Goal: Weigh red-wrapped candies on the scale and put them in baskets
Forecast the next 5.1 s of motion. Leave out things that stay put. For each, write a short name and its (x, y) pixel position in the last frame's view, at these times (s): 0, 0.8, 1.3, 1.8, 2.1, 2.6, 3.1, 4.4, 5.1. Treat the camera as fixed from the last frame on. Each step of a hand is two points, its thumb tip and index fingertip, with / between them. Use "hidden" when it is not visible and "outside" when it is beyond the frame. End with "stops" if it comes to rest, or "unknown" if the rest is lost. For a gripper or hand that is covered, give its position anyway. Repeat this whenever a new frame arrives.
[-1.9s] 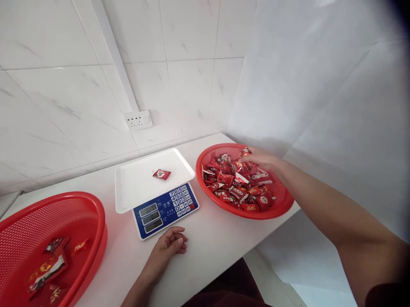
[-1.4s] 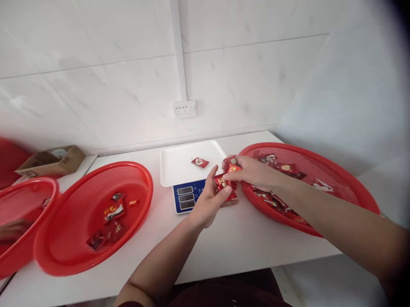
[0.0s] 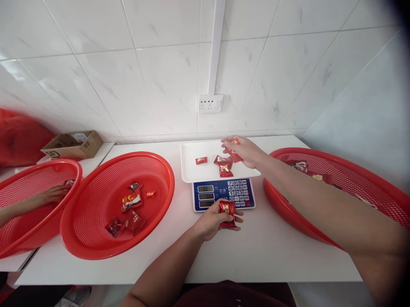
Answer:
oblong red candy: (227, 213) (213, 149) stops
left hand: (238, 216)/(234, 206) (237, 213)/(240, 204) (247, 217)/(248, 209) (246, 215)/(246, 209) (245, 215)/(244, 207) (246, 218)/(246, 211) (246, 217)/(246, 210) (246, 217)/(244, 210) (250, 222)/(250, 214)
right hand: (223, 145)/(221, 145) (248, 155)/(243, 152) (345, 207)/(333, 182) (345, 199)/(345, 199) (360, 190)/(359, 185) (345, 225)/(322, 197) (365, 181)/(360, 163) (347, 218)/(340, 211) (354, 174)/(341, 174)

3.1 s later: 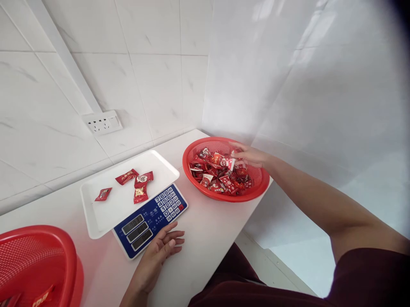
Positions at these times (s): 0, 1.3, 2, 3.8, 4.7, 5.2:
square red snack packet: hidden hidden (220, 157) (116, 202) stops
left hand: (174, 237)/(177, 223) (174, 236)/(177, 223) (178, 240)/(181, 226) (184, 241)/(185, 230) stops
right hand: (230, 156)/(225, 144) (233, 184)/(229, 180) (221, 156)/(217, 158) (230, 168)/(225, 161) unknown

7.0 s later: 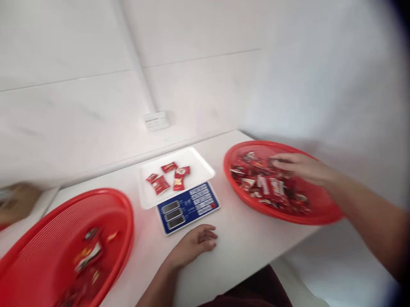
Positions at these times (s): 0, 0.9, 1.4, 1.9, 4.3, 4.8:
red candy with gold label: (179, 183) (175, 183) (185, 178) (188, 176) (192, 177) (192, 177)
red candy packet with lettering: (274, 163) (187, 163) stops
left hand: (215, 243)/(216, 230) (214, 252)/(217, 233) (213, 251)/(216, 234) (214, 251)/(217, 234) (214, 248)/(216, 232) (213, 247)/(216, 232)
right hand: (267, 163)/(264, 162) (174, 190)/(163, 180) (186, 183)/(181, 175) (184, 183)/(177, 175) unknown

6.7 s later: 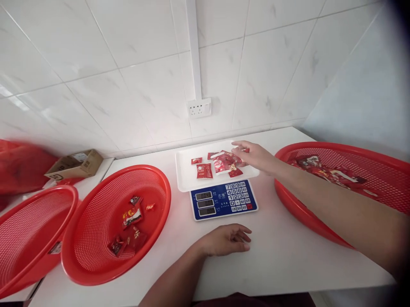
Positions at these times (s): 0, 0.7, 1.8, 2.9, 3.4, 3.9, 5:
red plastic basket: (117, 223) (117, 223) (123, 208) (8, 233) stops
red plastic basket: (33, 237) (33, 237) (33, 237) hidden hidden hidden (125, 197)
slim red and white candy: (241, 150) (254, 232) (257, 236) (255, 234) (253, 233) (252, 236) (251, 238)
left hand: (254, 252)/(254, 236) (249, 236)/(251, 233) (147, 227)/(149, 213) unknown
right hand: (231, 151)/(229, 146) (248, 232)/(240, 219) (252, 231)/(244, 222) (248, 235)/(239, 223) (248, 235)/(239, 222) (246, 236)/(237, 226) (245, 237)/(236, 227)

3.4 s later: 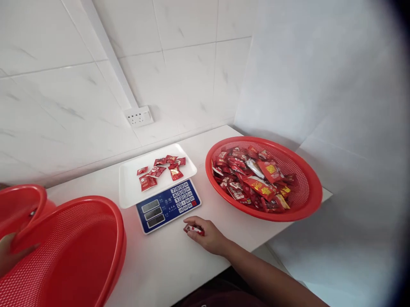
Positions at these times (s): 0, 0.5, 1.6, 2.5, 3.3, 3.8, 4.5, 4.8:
small red candy: (142, 171) (142, 171) (144, 172) (75, 210) stops
red candy with gold label: (176, 173) (176, 173) (176, 173) (176, 173) (176, 173) (176, 173) (94, 189) (87, 207)
square red snack packet: (148, 182) (148, 182) (146, 179) (51, 240) stops
slim red and white candy: (194, 229) (194, 232) (194, 234) (193, 236) (193, 236) (193, 236) (194, 236) (214, 218)
right hand: (189, 233)/(184, 223) (187, 235)/(182, 227) (187, 236)/(183, 228) (187, 237)/(182, 230) (188, 238)/(183, 231) (186, 238)/(182, 231) (187, 238)/(182, 232) (204, 218)/(201, 210)

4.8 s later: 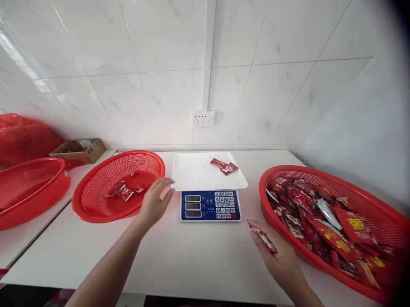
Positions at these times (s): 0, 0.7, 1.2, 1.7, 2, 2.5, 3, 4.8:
red candy with gold label: (150, 175) (133, 199) stops
oblong red candy: (218, 163) (216, 163) (185, 160) hidden hidden hidden hidden hidden
slim red and white candy: (263, 238) (204, 233) (208, 238) (200, 234) (205, 231) (205, 228) (215, 230) hidden
large red LOVE snack packet: (355, 225) (355, 225) (355, 225) (355, 225) (355, 225) (352, 216) (327, 195) (193, 172)
left hand: (172, 189)/(174, 183) (206, 235)/(213, 235) (207, 241)/(214, 238) (202, 236)/(209, 235) (205, 234)/(211, 235) (209, 230)/(212, 229) (222, 232)/(222, 230) (284, 234)/(288, 215)
right hand: (251, 232)/(246, 222) (215, 169)/(216, 160) (182, 155)/(184, 161) (132, 164)/(139, 155) (231, 171)/(232, 156) (342, 216)/(345, 204) (347, 197)/(340, 179) (333, 223)/(329, 221)

